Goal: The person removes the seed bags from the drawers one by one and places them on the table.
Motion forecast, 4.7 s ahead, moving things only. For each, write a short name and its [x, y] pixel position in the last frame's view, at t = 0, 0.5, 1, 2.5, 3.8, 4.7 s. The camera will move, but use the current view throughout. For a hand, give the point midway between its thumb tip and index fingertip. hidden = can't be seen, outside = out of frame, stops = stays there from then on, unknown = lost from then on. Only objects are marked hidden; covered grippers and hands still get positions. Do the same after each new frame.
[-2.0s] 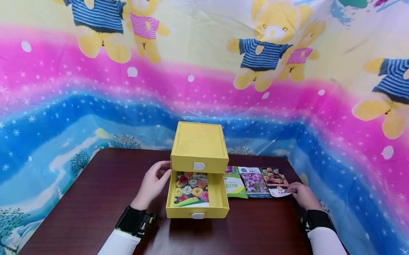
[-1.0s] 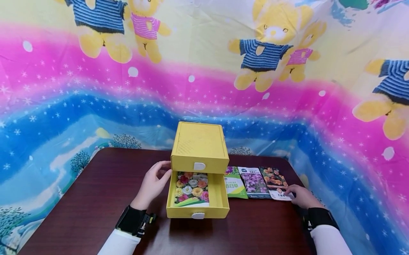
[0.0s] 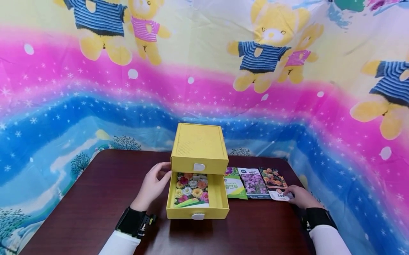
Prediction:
right hand: [287, 199] [287, 198] [279, 188] [247, 173] [212, 194] [204, 203]

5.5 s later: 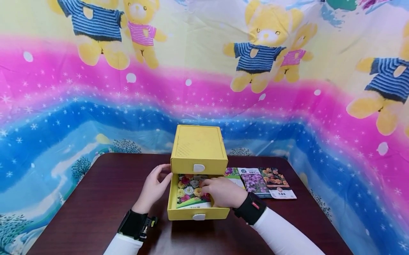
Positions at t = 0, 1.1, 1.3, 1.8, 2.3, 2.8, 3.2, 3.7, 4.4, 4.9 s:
seed packet with multicolored rose-like flowers: [193, 191] [194, 191] [194, 191] [194, 188] [193, 187] [194, 184] [195, 182] [199, 181] [207, 178] [220, 170]
right hand: [203, 203] [201, 205] [202, 206] [204, 199] [204, 196] [207, 192] [209, 184] [210, 182] [220, 179] [237, 174]

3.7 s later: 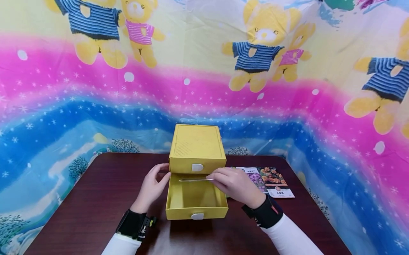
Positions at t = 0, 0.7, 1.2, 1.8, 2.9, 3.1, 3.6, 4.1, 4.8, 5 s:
seed packet with multicolored rose-like flowers: [197, 180] [205, 177] [219, 170] [237, 154] [250, 160] [249, 164] [248, 177] [246, 193] [246, 203] [244, 206]
right hand: [209, 182] [218, 178] [235, 173] [255, 162] [268, 168] [267, 172] [263, 185] [259, 198] [257, 209] [257, 212]

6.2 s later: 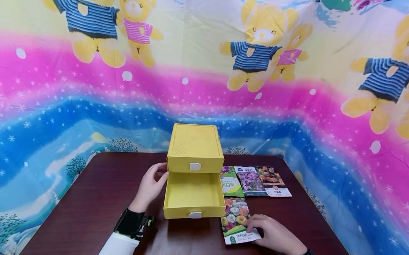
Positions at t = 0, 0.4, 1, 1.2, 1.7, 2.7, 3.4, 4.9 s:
left hand: [168, 169] [168, 169] [168, 169] [168, 169] [168, 169] [169, 170] [169, 170] [169, 182]
right hand: [248, 238] [248, 241] [248, 243] [248, 244] [248, 244] [242, 216] [232, 202] [217, 198]

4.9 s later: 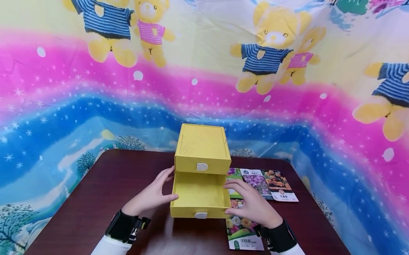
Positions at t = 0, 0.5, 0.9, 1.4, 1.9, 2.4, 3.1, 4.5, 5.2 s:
yellow drawer with white tab: [201, 198] [201, 198] [201, 198] [201, 196] [201, 195] [200, 192] [200, 189] [200, 186] [200, 184]
left hand: [176, 181] [175, 190] [175, 189] [175, 188] [175, 186] [174, 183] [175, 180] [176, 174] [177, 172]
right hand: [224, 199] [224, 199] [225, 197] [226, 194] [225, 192] [226, 189] [226, 187] [225, 179] [224, 176]

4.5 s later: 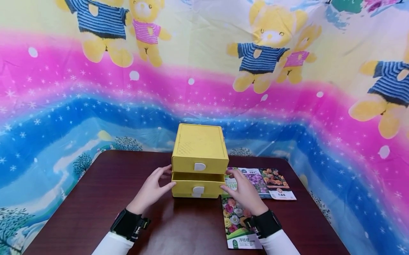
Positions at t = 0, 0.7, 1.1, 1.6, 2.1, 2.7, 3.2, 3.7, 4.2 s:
right hand: [223, 179] [222, 176] [223, 174] [223, 173] [222, 173] [222, 173] [223, 172] [227, 179] [208, 191]

